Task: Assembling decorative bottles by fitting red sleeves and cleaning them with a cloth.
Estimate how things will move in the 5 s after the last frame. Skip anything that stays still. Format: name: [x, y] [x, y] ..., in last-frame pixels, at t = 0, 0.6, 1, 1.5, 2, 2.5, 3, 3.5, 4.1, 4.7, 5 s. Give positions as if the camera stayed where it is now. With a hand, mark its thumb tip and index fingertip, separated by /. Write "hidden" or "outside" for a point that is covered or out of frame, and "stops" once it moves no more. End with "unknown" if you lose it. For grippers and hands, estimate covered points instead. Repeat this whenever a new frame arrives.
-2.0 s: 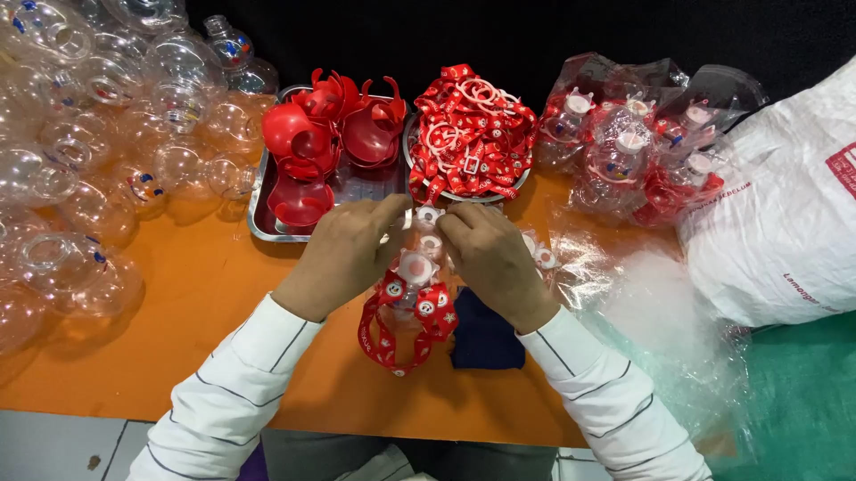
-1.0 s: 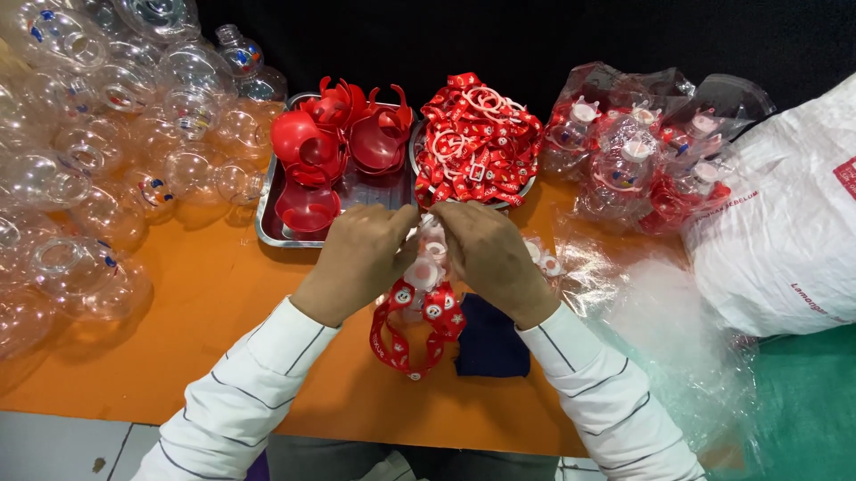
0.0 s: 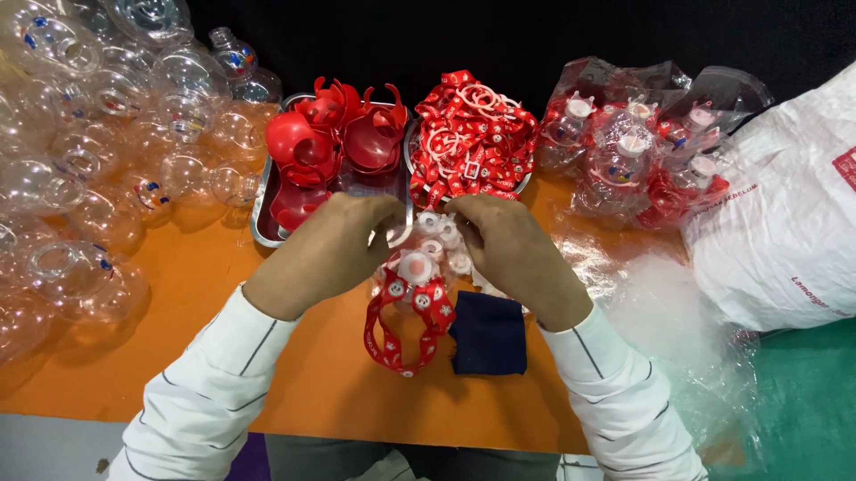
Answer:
red patterned lanyard: [408, 321] [408, 321] [408, 321] [408, 321] [403, 298] hidden [424, 165] [468, 139] [466, 134] [465, 149] [474, 167]
left hand: [380, 235]/[388, 228] [366, 227]/[377, 223] [364, 225]/[373, 223] [386, 306]/[355, 262] [364, 295]/[341, 261] [348, 217]/[407, 110] [361, 121]/[377, 53] [443, 181]/[431, 78] [428, 153]/[452, 128] [452, 198]/[437, 214] [428, 222]/[444, 212]
right hand: [461, 226]/[445, 210] [469, 222]/[460, 212] [468, 219]/[461, 211] [448, 297]/[474, 269] [467, 290]/[461, 279] [475, 269]/[464, 182] [451, 203]/[457, 165] [456, 111]/[456, 79] [468, 108]/[450, 65] [487, 90]/[462, 56] [518, 101]/[505, 81]

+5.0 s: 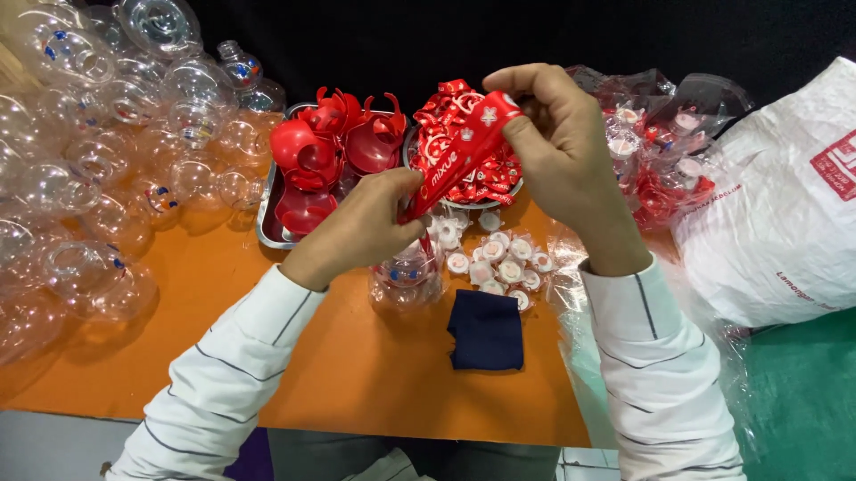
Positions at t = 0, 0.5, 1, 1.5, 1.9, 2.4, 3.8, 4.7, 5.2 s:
red patterned lanyard: [455, 158] [452, 197] [421, 204] [413, 196] [420, 200] [406, 202] [410, 205] [435, 213] [439, 225]
left hand: [423, 222]/[437, 212] [424, 210]/[433, 170] [414, 204]/[428, 160] [398, 204]/[420, 145] [400, 218]/[414, 192] [375, 209]/[381, 210] [382, 231]/[396, 206] [414, 223]/[426, 204] [423, 231]/[436, 214]
right hand: [501, 105]/[488, 87] [496, 240]/[482, 195] [404, 232]/[432, 209] [428, 228]/[433, 217] [436, 226]/[432, 213] [432, 211]/[424, 200] [426, 226]/[427, 223] [447, 204]/[458, 204] [436, 245]/[441, 231]

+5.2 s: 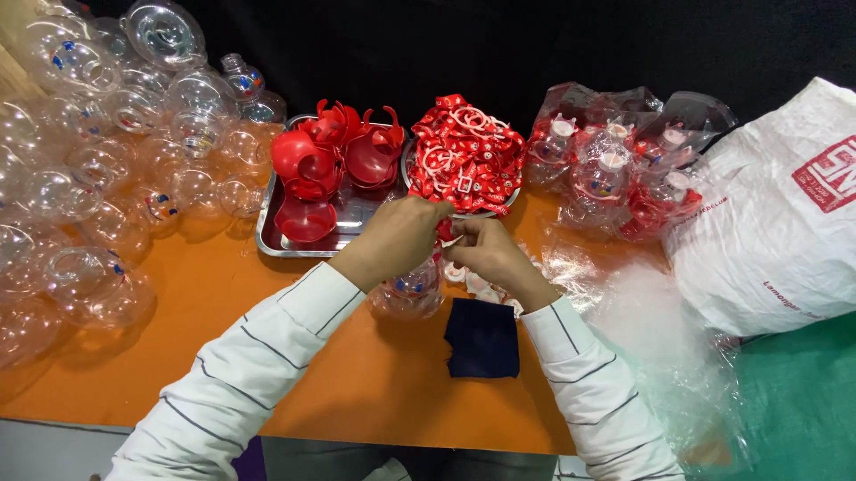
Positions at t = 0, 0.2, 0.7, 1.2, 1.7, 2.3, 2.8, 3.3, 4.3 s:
capped clear bottle in plastic bag: [408, 285] [408, 285] [411, 284] [399, 276] [389, 275] [399, 277] [398, 279] [395, 280] [407, 275]
red patterned lanyard: [444, 232] [445, 233] [445, 248] [383, 253] [383, 253] [383, 253] [388, 250] [383, 257] [400, 245]
left hand: [427, 238]/[441, 222] [432, 235]/[432, 232] [429, 245]/[428, 249] [381, 220]/[374, 221] [399, 206]/[382, 215] [377, 207]/[372, 219] [383, 209]/[380, 224] [380, 211]/[381, 223] [386, 256]/[395, 245]
right hand: [440, 252]/[444, 239] [455, 245]/[451, 240] [457, 240]/[457, 236] [389, 268]/[388, 234] [387, 294]/[388, 246] [403, 255]/[391, 232] [398, 280]/[394, 244] [393, 278]/[387, 257] [452, 277]/[449, 271]

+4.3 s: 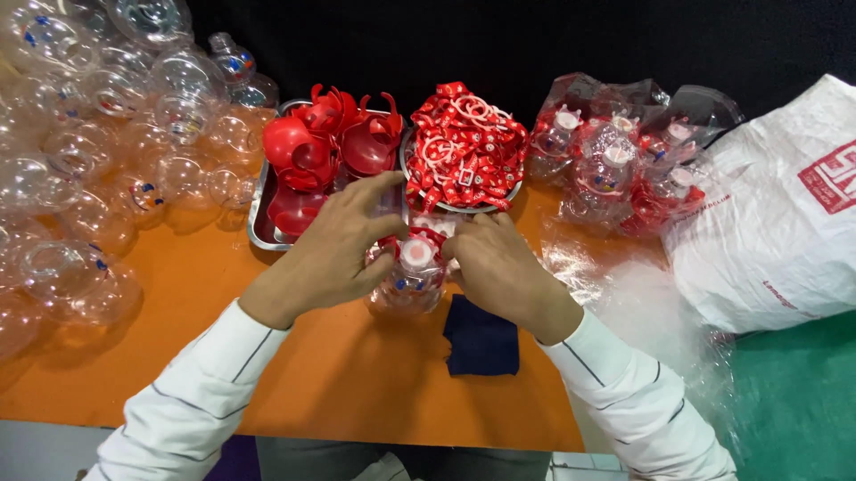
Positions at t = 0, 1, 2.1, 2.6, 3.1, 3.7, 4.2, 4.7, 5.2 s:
capped clear bottle in plastic bag: [409, 275] [411, 273] [485, 242] [600, 190] [586, 192] [567, 183] [558, 189] stops
red patterned lanyard: [401, 243] [402, 237] [476, 202] hidden hidden hidden hidden hidden hidden
left hand: [388, 256]/[398, 244] [365, 247]/[367, 246] [457, 167]/[465, 174] [568, 154]/[573, 161] [550, 153]/[553, 158] [548, 153]/[546, 144] [501, 211]/[508, 200] [403, 279]/[411, 278] [393, 285]/[397, 281]
right hand: [455, 276]/[451, 270] [465, 250]/[476, 249] [500, 265]/[535, 203] [568, 228]/[605, 213] [564, 228]/[593, 219] [542, 219]/[571, 204] [526, 240]/[535, 229] [504, 240]/[514, 227] [507, 236]/[515, 232]

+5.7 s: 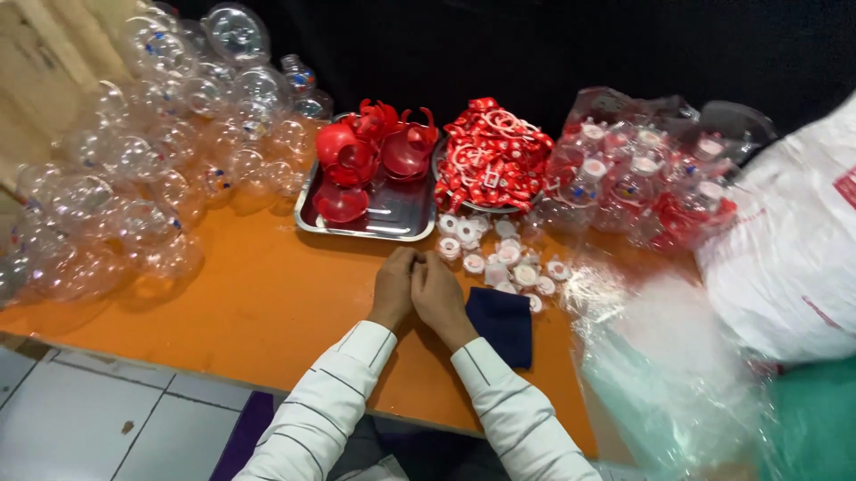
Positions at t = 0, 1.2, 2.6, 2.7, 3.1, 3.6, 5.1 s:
clear snowman-shaped bottle: [160, 240] [160, 240] [214, 232] [221, 235] [251, 247] [304, 260] [424, 279]
navy blue cloth: [500, 326] [500, 326] [500, 326] [500, 326] [500, 326] [500, 326] [474, 343]
left hand: [421, 268]/[422, 261] [333, 285]/[324, 262] [241, 247]/[173, 228] [248, 250]/[182, 225] [276, 274]/[222, 231] [319, 310]/[285, 247] [422, 315]/[403, 254]
right hand: [416, 267]/[419, 263] [375, 291]/[373, 298] [299, 298]/[305, 281] [289, 290]/[299, 267] [247, 282]/[276, 211] [272, 278]/[298, 224] [490, 324]/[483, 313]

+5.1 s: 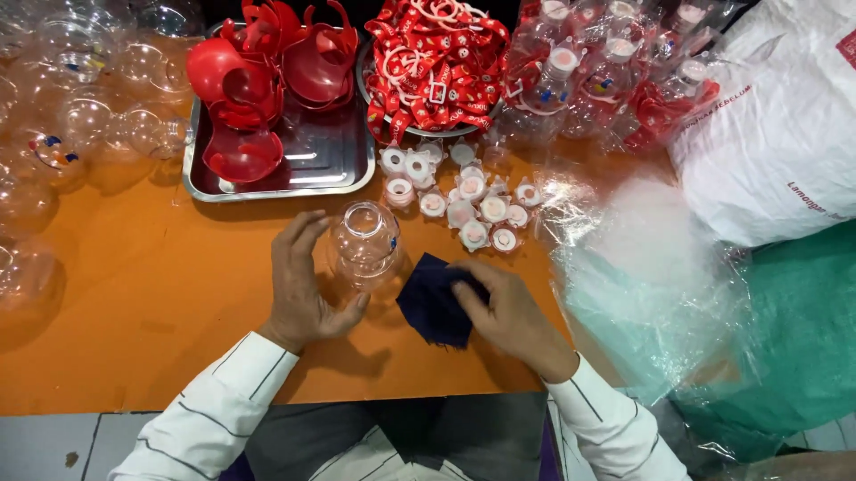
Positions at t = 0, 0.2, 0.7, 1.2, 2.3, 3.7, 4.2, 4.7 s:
clear snowman-shaped bottle: [365, 244] [365, 244] [365, 244] [364, 242] [357, 221] [356, 224] [349, 226] [356, 222]
navy blue cloth: [440, 301] [424, 316] [431, 311] [435, 302] [354, 195] [391, 199] [389, 210] [362, 240]
left hand: [370, 293]/[329, 220] [359, 299]/[320, 226] [347, 288]/[318, 237] [349, 274]/[326, 235] [354, 231]/[356, 187] [336, 210]/[350, 178] [316, 197]/[345, 176] [338, 211]/[344, 182]
right hand: [455, 286]/[444, 272] [427, 323]/[432, 299] [447, 285]/[450, 276] [439, 304]/[432, 290] [333, 265]/[335, 200] [379, 250]/[384, 208] [388, 241]/[392, 199] [347, 273]/[358, 230]

